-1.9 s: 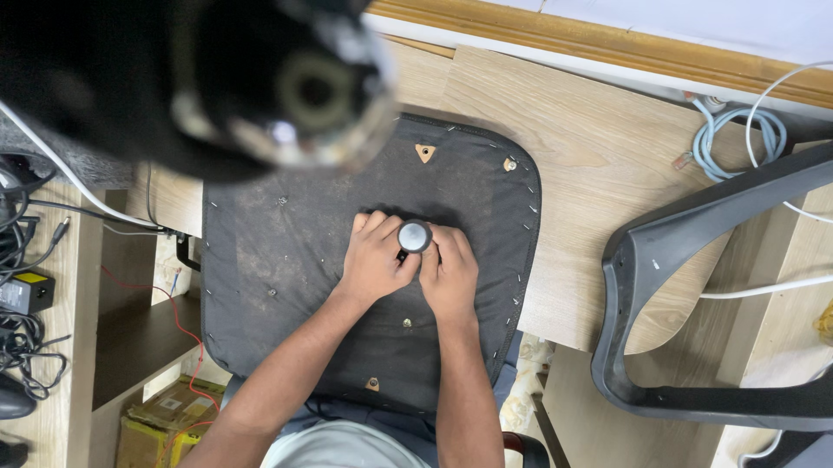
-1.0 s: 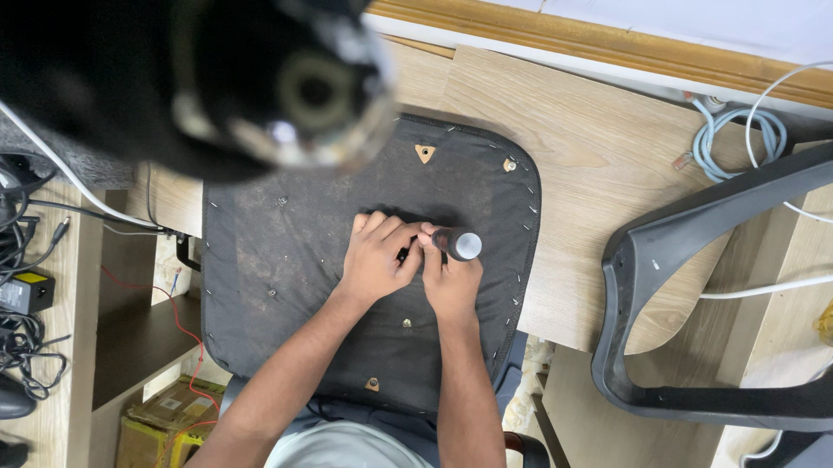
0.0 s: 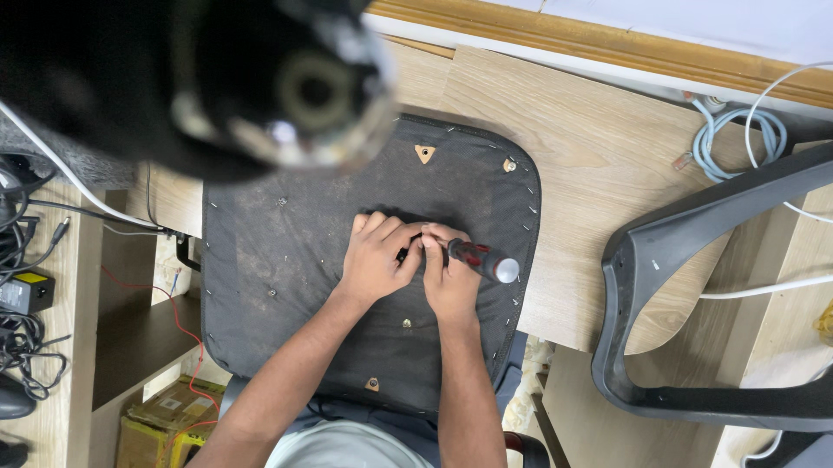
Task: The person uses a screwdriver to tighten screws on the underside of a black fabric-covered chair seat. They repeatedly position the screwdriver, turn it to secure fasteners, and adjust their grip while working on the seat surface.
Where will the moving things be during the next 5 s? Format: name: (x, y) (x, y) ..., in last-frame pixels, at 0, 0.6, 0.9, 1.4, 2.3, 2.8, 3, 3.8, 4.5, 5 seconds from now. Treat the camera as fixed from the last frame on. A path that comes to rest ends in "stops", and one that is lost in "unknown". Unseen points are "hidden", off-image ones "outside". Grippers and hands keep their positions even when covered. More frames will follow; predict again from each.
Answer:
black and red screwdriver: (470, 254) (457, 258) (450, 264) (457, 244) (433, 252) (444, 246) (440, 242) (446, 244) (449, 244) (441, 248)

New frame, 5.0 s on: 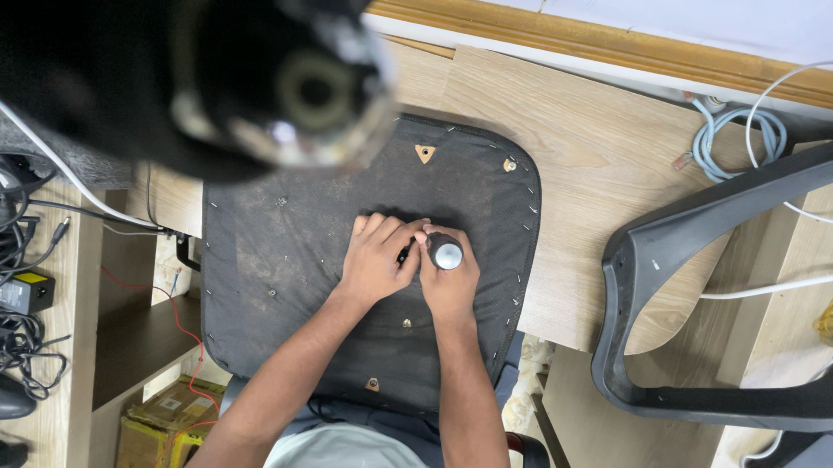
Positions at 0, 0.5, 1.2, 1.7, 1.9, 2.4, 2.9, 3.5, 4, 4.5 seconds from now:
black and red screwdriver: (441, 248) (462, 245) (455, 264) (455, 266) (451, 266) (459, 268) (460, 268) (468, 259) (460, 264) (446, 284)

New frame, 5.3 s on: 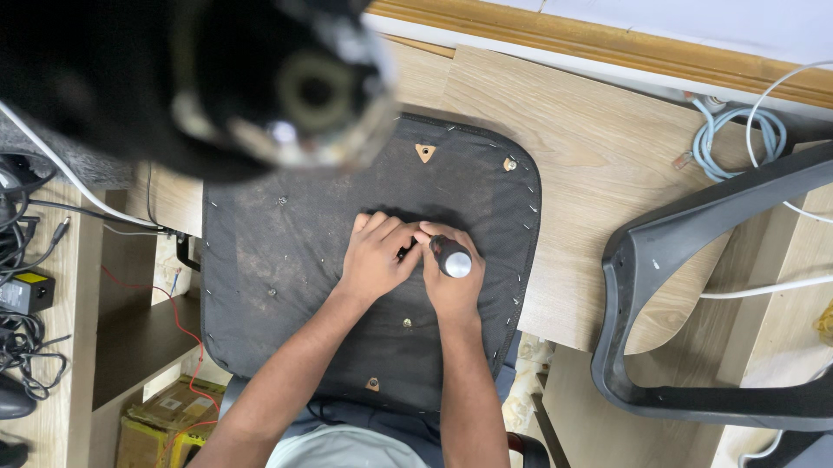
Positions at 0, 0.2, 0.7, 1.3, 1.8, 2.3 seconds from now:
black and red screwdriver: (445, 251) (449, 259) (453, 243) (446, 234) (439, 243) (459, 238)

